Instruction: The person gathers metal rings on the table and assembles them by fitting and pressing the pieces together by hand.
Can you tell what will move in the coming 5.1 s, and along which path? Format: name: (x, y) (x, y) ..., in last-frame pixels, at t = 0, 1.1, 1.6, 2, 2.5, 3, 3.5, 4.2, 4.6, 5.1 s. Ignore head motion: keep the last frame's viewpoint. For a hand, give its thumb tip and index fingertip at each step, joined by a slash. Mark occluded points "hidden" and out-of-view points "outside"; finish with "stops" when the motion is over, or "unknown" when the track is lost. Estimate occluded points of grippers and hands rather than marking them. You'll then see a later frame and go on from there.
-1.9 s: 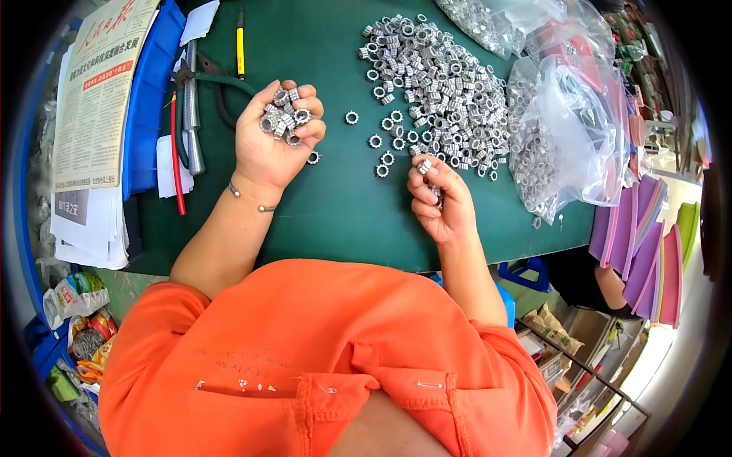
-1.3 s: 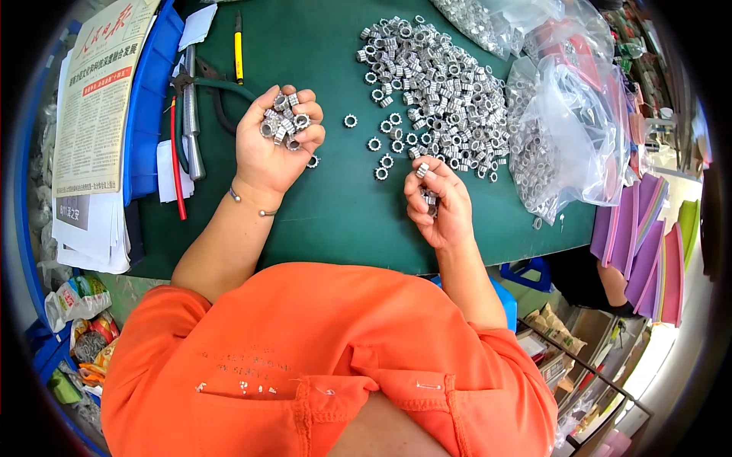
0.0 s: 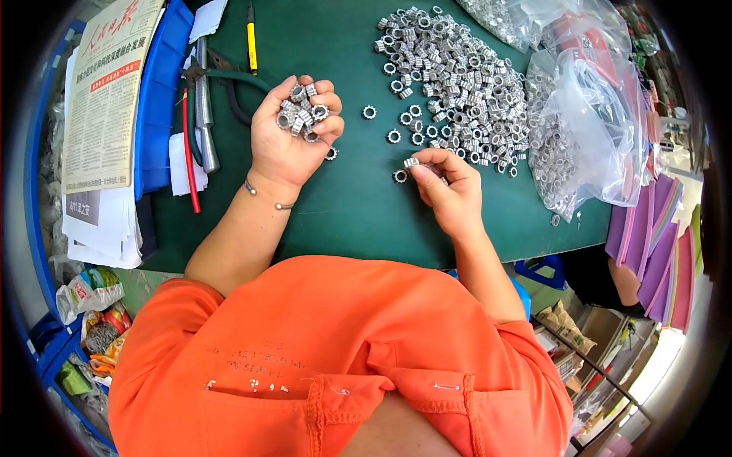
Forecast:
handful of metal rings: (301, 112) (300, 112) (295, 110) (294, 110) (274, 104) (249, 98) (241, 97) (246, 98) (248, 98) (253, 100)
small bunch of metal rings: (435, 175) (437, 160) (422, 159) (428, 165) (376, 120) (391, 141) (345, 154) (370, 154) hidden hidden
ribbed metal ring: (368, 112) (368, 112) (368, 112) (368, 112) (361, 116) (372, 139) hidden hidden hidden hidden
left hand: (293, 79)/(301, 82) (291, 79)/(302, 82) (286, 77)/(296, 79) (285, 77)/(295, 79) (260, 69)/(269, 70) (233, 67)/(245, 66) (223, 67)/(232, 65) (230, 67)/(238, 67) (230, 67)/(240, 66) (240, 69)/(251, 64)
right hand: (413, 170)/(413, 165) (407, 156)/(412, 150) (392, 163)/(399, 146) (410, 164)/(405, 154) (361, 125)/(369, 109) (370, 151)/(372, 127) (331, 157)/(337, 144) (360, 166)/(357, 141) (329, 152)/(324, 144) (632, 94)/(630, 97)

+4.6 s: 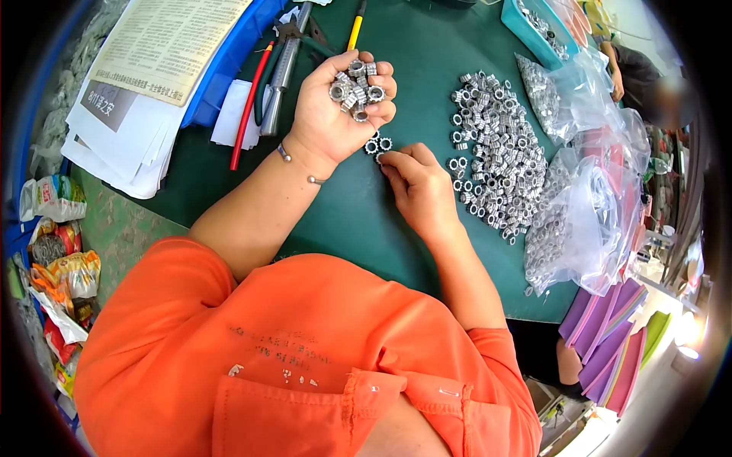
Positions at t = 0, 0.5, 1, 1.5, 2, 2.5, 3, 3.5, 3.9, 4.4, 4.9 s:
handful of metal rings: (356, 89) (360, 94) (352, 85) (352, 86) (351, 86) (369, 100) (404, 145) (412, 154) (415, 157) (418, 163) (410, 157)
small bunch of metal rings: hidden hidden hidden (401, 158) (420, 155) (438, 152) (465, 159) (476, 187) (476, 184) (479, 185) (482, 187)
left hand: (353, 52)/(367, 57) (361, 59)/(376, 62) (349, 47)/(361, 54) (347, 49)/(360, 55) (346, 48)/(358, 56) (362, 66)/(379, 64) (406, 113)/(427, 115) (418, 120)/(447, 119) (422, 122)/(450, 122) (426, 127)/(455, 129) (419, 120)/(446, 121)
right hand: (389, 169)/(388, 161) (631, 212)/(629, 212) (480, 167)/(479, 152) (400, 167)/(411, 138) (392, 151)/(397, 150) (433, 126)/(425, 133) (449, 147)/(453, 140) (488, 162)/(482, 145) (489, 158)/(477, 161) (466, 159)/(461, 152) (482, 168)/(482, 159)

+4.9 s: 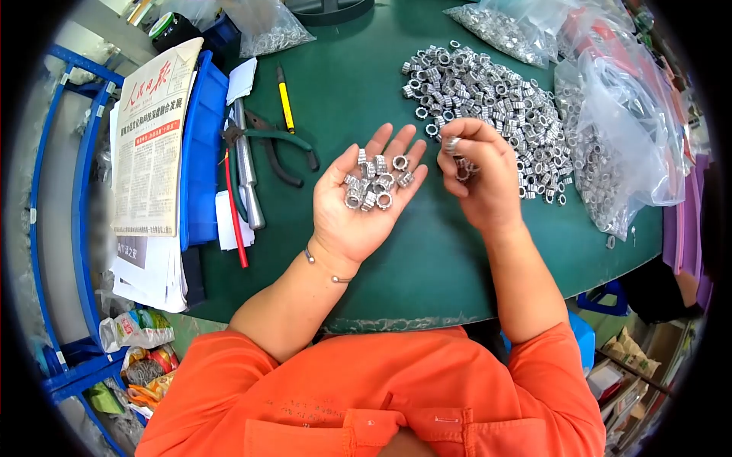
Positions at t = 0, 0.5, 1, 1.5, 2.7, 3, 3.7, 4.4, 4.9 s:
handful of metal rings: (373, 183) (358, 177) (371, 186) (371, 191) (364, 183) (362, 182) (380, 194) (376, 193) (372, 191)
small bunch of metal rings: (463, 167) (434, 166) (440, 158) (428, 160) (435, 168) (445, 182) (430, 174) (432, 175) (437, 168)
left hand: (355, 144)/(389, 125) (339, 138)/(374, 118) (355, 146)/(392, 125) (361, 149)/(396, 132) (347, 141)/(381, 125) (345, 142)/(380, 122) (364, 148)/(408, 136) (363, 146)/(403, 134) (357, 145)/(397, 128)
right hand: (450, 147)/(443, 138) (414, 172)/(415, 152) (422, 153)/(418, 148) (408, 162)/(406, 157) (412, 171)/(417, 156) (430, 150)/(417, 150) (406, 169)/(408, 157) (410, 170)/(404, 159) (407, 169)/(416, 149)

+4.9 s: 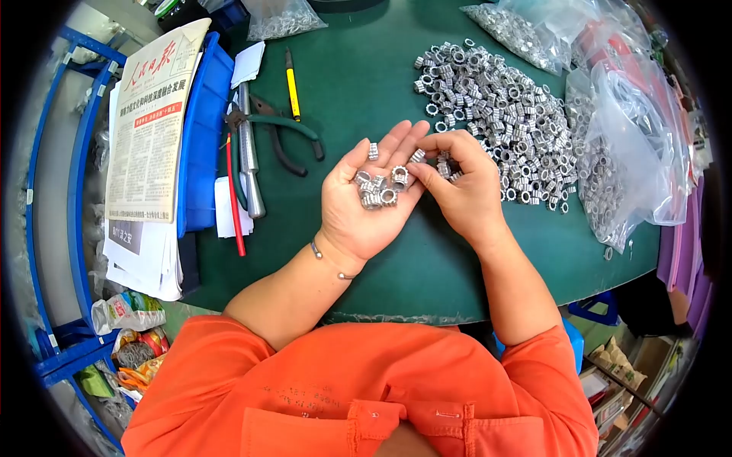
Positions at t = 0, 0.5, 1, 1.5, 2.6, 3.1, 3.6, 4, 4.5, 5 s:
handful of metal rings: (379, 186) (375, 185) (371, 185) (375, 188) (383, 171) (379, 168) (385, 185) (381, 182) (371, 175) (366, 176)
small bunch of metal rings: (446, 168) (465, 168) (449, 172) (442, 178) (460, 168) (455, 164) (463, 168) (432, 178) (461, 176) (436, 178)
left hand: (367, 138)/(408, 124) (361, 135)/(401, 120) (357, 136)/(400, 120) (360, 137)/(403, 122) (407, 158)/(415, 147) (406, 161)/(411, 145) (387, 152)/(402, 132) (364, 144)/(405, 128) (358, 138)/(397, 120) (355, 136)/(393, 117)
right hand: (415, 166)/(426, 146) (455, 151)/(451, 135) (414, 174)/(408, 163) (408, 178)/(410, 159) (425, 162)/(426, 147) (421, 163)/(423, 146) (470, 145)/(457, 129) (410, 177)/(409, 160) (456, 147)/(441, 140) (407, 187)/(404, 167)

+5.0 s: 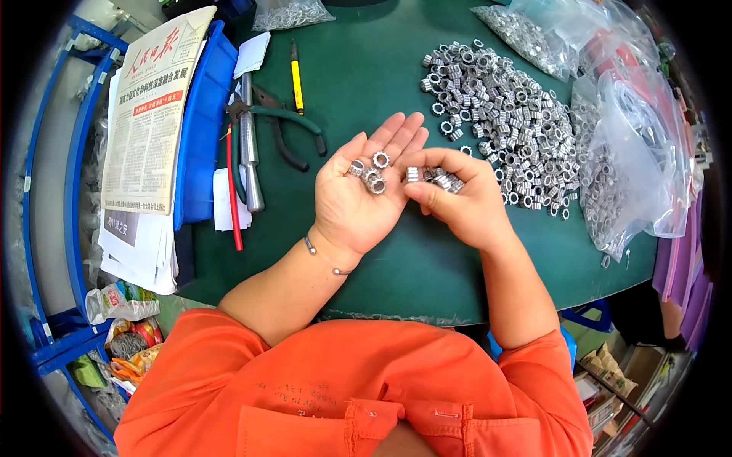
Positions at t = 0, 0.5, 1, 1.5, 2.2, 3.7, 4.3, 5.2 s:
handful of metal rings: (369, 174) (389, 192) (382, 187) (378, 187) (379, 183) (395, 188) hidden hidden
pile of metal rings: (503, 120) (503, 120) (503, 120) (503, 120) (503, 120) (503, 120) (503, 120) (483, 153)
small bunch of metal rings: (441, 179) (430, 186) (457, 184) (685, 115) hidden hidden hidden hidden
left hand: (361, 132)/(400, 115) (381, 146)/(420, 132) (373, 143)/(412, 126) (375, 144)/(411, 125) (362, 132)/(415, 116) (369, 133)/(428, 126) (391, 139)/(437, 135) (502, 120)/(508, 87)
right hand: (412, 187)/(409, 166) (407, 186)/(404, 164) (457, 153)/(432, 148) (666, 96)/(664, 97) (425, 188)/(423, 170) (398, 193)/(395, 173) (679, 104)/(676, 114) (504, 188)/(540, 114)

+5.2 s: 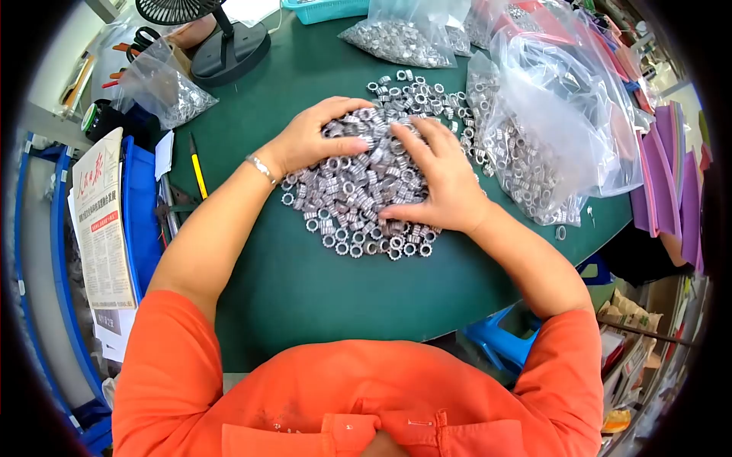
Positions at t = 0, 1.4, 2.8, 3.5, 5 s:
pile of metal rings: (366, 183) (341, 227) (341, 227) (351, 243) (341, 256)
large clear plastic bag of rings: (549, 135) (552, 142) (557, 141) (561, 147) (544, 159)
left hand: (363, 148)/(370, 108) (380, 88)/(380, 70) (434, 206)/(452, 174) (406, 226)/(417, 182) (395, 210)/(390, 196)
right hand: (390, 212)/(399, 125) (512, 108)/(497, 93) (466, 197)/(479, 159) (574, 120)/(604, 104) (457, 220)/(462, 211)

